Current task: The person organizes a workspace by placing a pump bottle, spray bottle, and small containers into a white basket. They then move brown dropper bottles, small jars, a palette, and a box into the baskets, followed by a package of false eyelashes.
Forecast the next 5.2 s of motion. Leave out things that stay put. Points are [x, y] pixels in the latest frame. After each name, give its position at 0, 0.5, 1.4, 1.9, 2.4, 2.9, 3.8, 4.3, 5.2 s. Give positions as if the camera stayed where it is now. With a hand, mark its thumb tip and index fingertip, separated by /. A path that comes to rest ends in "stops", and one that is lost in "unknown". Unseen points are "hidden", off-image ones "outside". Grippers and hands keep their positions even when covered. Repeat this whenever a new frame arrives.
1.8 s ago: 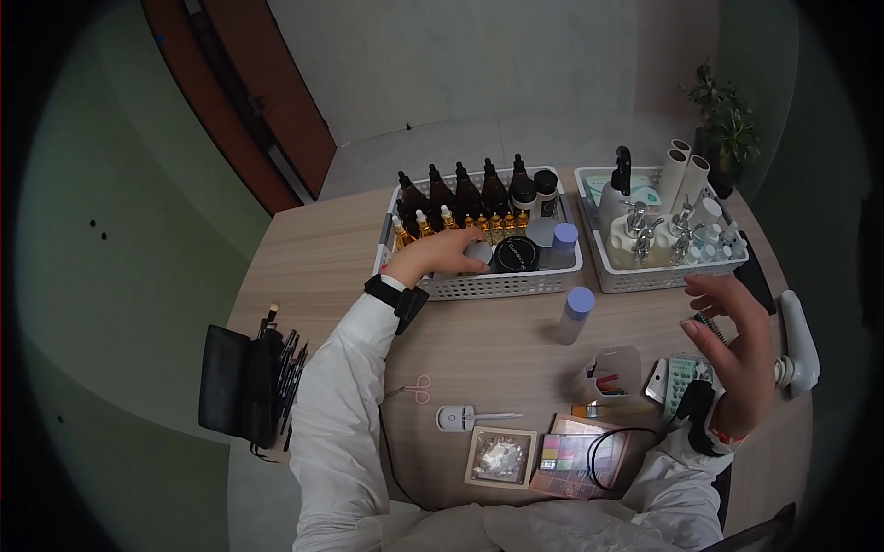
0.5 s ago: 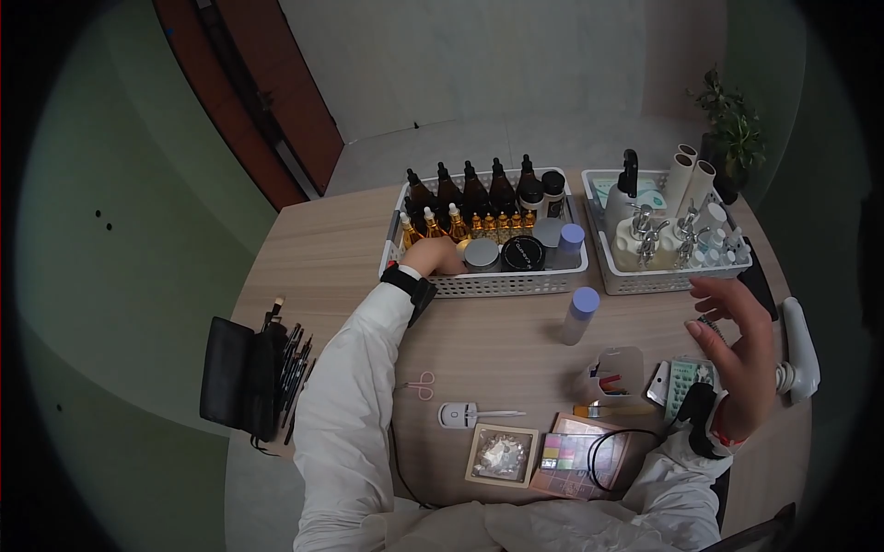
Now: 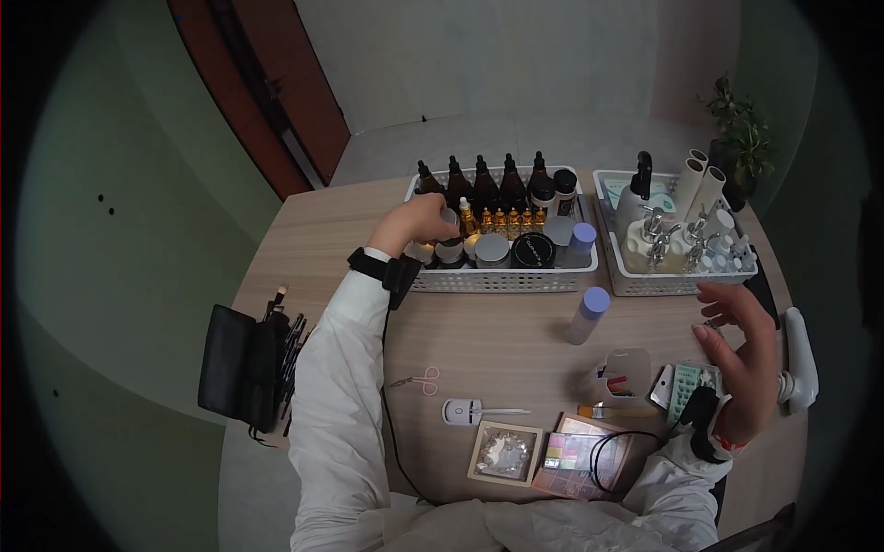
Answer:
dark jar with silver lid: [447, 221] [449, 217] [271, 242] [266, 235] stops
frosted jar with silver lid: [492, 250] [492, 250] [492, 250] hidden hidden hidden hidden hidden [496, 212]
left hand: [456, 236]/[441, 219] [458, 231]/[447, 208] [264, 247]/[258, 227] [257, 241]/[251, 221] stops
right hand: [696, 332]/[706, 286] [692, 329]/[700, 284] [517, 240]/[462, 216] [504, 261]/[472, 257] [495, 257]/[472, 258] [499, 259]/[471, 259] [494, 254]/[471, 258] [499, 258]/[473, 255] [512, 216]/[486, 206]

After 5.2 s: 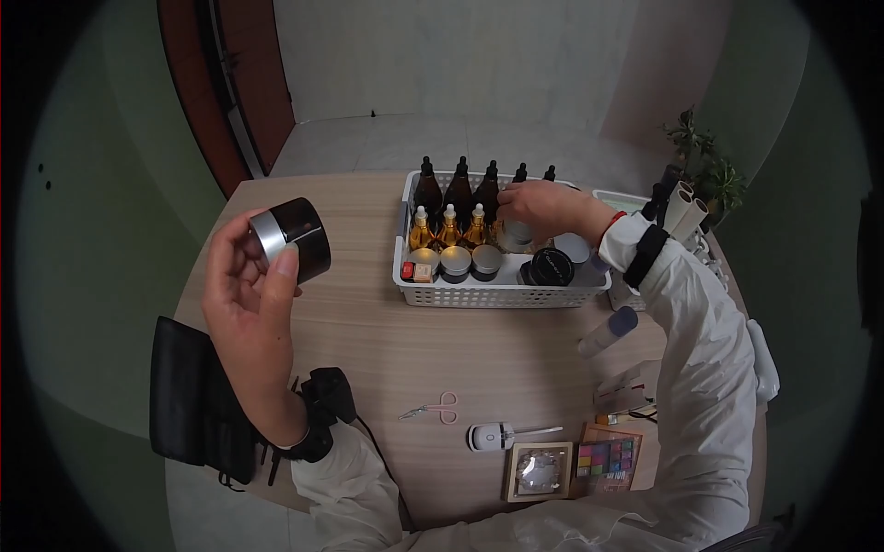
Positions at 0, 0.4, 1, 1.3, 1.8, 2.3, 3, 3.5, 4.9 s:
dark jar with silver lid: [290, 240] [295, 240] [276, 241] [290, 236] [295, 231] [291, 226] [428, 222] [506, 216] [523, 245]
frosted jar with silver lid: [517, 228] [485, 235] [431, 239] [428, 244] [464, 227] [460, 249] [463, 243] stops
frosted jar with silver lid: [514, 243] [479, 251] [425, 252] [427, 254] [427, 239] stops
left hand: [285, 250]/[264, 213] [290, 250]/[267, 212] [278, 252]/[256, 213] [284, 250]/[261, 209] [285, 246]/[264, 207] [283, 242]/[263, 204] [422, 253]/[381, 212] [401, 219]/[356, 190] [360, 219]/[334, 188]
right hand: [536, 234]/[508, 221] [507, 243]/[475, 225] [453, 240]/[421, 233] [446, 242]/[414, 236] [484, 242]/[459, 210] [465, 268]/[461, 229] [439, 276]/[389, 195] [497, 242]/[494, 202] [608, 271]/[594, 243]

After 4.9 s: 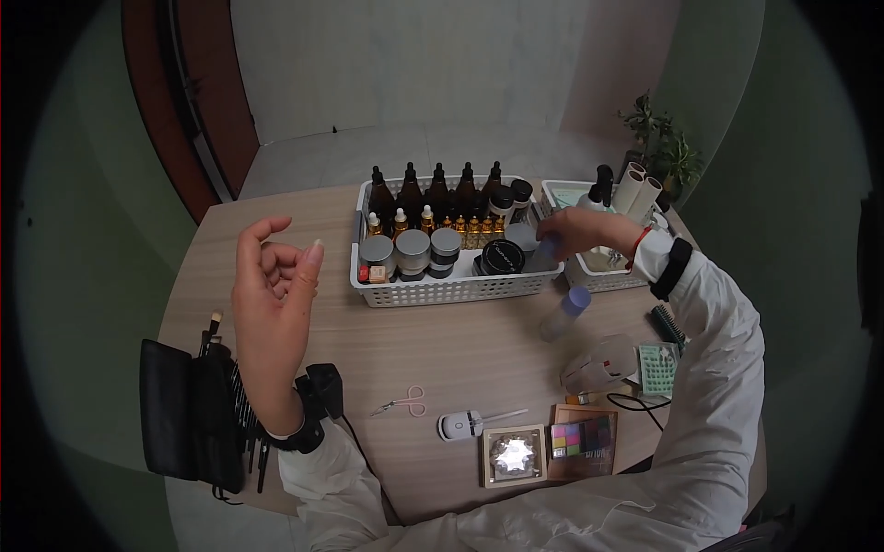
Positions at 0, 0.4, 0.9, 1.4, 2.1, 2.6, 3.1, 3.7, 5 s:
clear bottle with purple cap: [544, 253] [546, 236] [431, 250] [396, 259] stops
clear bottle with purple cap: [566, 312] [566, 312] [566, 312] [566, 312] [558, 316] [494, 235] [430, 255] stops
right hand: [556, 261]/[541, 236] [561, 231]/[547, 210] [439, 246]/[433, 225] [401, 268]/[400, 246] [584, 320]/[564, 294] [514, 233]/[498, 205] [438, 254]/[426, 235] [441, 273]/[416, 245] [510, 265]/[470, 244]

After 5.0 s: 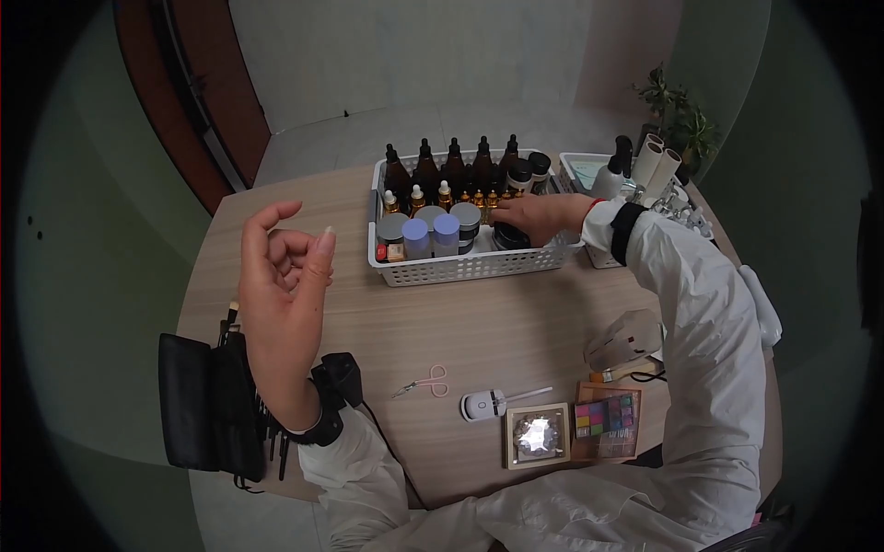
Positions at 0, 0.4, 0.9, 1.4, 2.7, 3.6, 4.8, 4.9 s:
wide black-lidded jar: [511, 232] [497, 227] [497, 223] stops
white eyelash curler: [490, 403] [490, 403] [490, 403] [490, 403] [490, 403] [496, 380] [482, 365] [482, 365]
translucent plastic holder cup: [623, 339] [623, 339] [623, 339] [623, 339] [623, 339] [614, 332] [610, 320] [609, 320]
left hand: [326, 233]/[300, 207] [323, 233]/[300, 206] [324, 231]/[300, 206] [319, 234]/[300, 206] [508, 390]/[497, 355] [504, 398]/[498, 374] [529, 463]/[542, 396] [527, 460]/[534, 392]
right hand: [531, 240]/[489, 219] [514, 248]/[483, 204] [517, 244]/[495, 200] [518, 240]/[490, 196] [685, 372]/[677, 322] [635, 350]/[624, 305] [636, 337]/[628, 293] [636, 337]/[630, 294]

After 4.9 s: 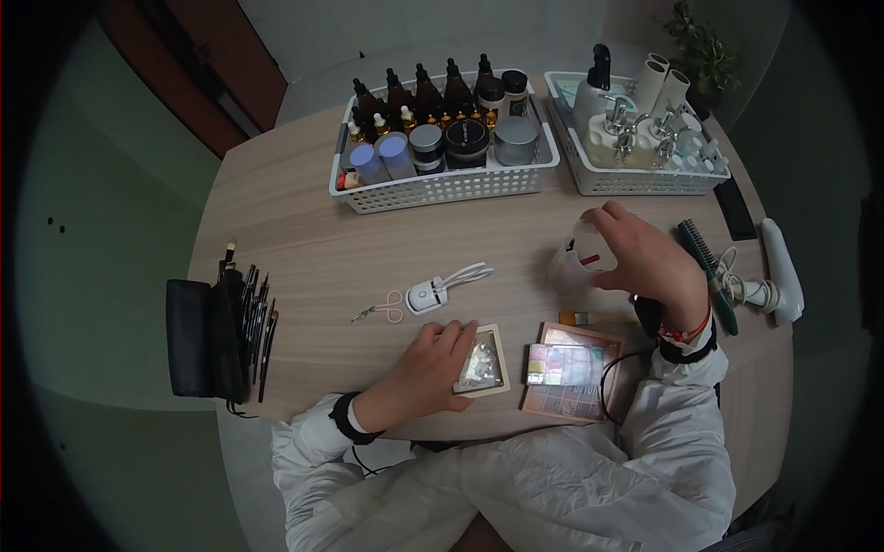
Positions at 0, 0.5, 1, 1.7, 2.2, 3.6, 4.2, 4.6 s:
translucent plastic holder cup: [581, 257] [572, 113] [522, 127] [517, 124] [514, 123] [507, 133] [502, 144] [507, 141]
right hand: [602, 279]/[595, 226] [594, 131]/[591, 66] [535, 130]/[513, 85] [533, 125]/[512, 80] [519, 117]/[501, 85] [528, 143]/[502, 100] [520, 166]/[490, 125] [537, 192]/[510, 114]

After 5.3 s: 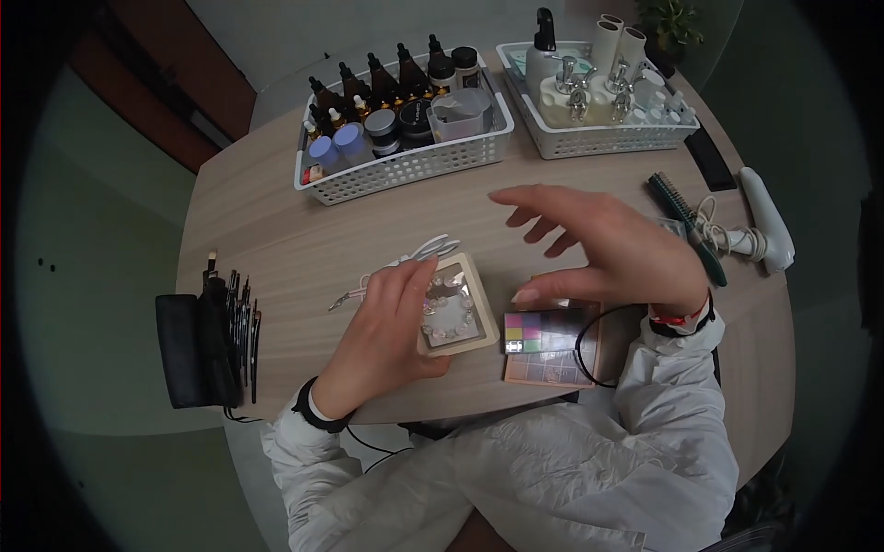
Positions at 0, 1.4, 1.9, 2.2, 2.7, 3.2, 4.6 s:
cream square display box: [447, 306] [343, 242] [352, 241] stops
small colorful eyeshadow palette: [543, 331] [543, 331] [543, 331] [543, 331] [525, 324] [479, 314] [482, 386]
large peach eyeshadow palette: [550, 349] [550, 349] [550, 349] [550, 349] [533, 334] [497, 323] [499, 331]
left hand: [442, 355]/[432, 259] [323, 235]/[324, 246] [405, 275]/[388, 243] [516, 397]/[565, 310] [493, 381]/[526, 304] [464, 376]/[468, 303] [448, 408]/[461, 370]
right hand: [529, 299]/[501, 193] [508, 237]/[496, 195] [516, 232]/[500, 183] [527, 227]/[507, 176] [515, 248]/[494, 198] [519, 319]/[489, 267] [482, 331]/[485, 291]

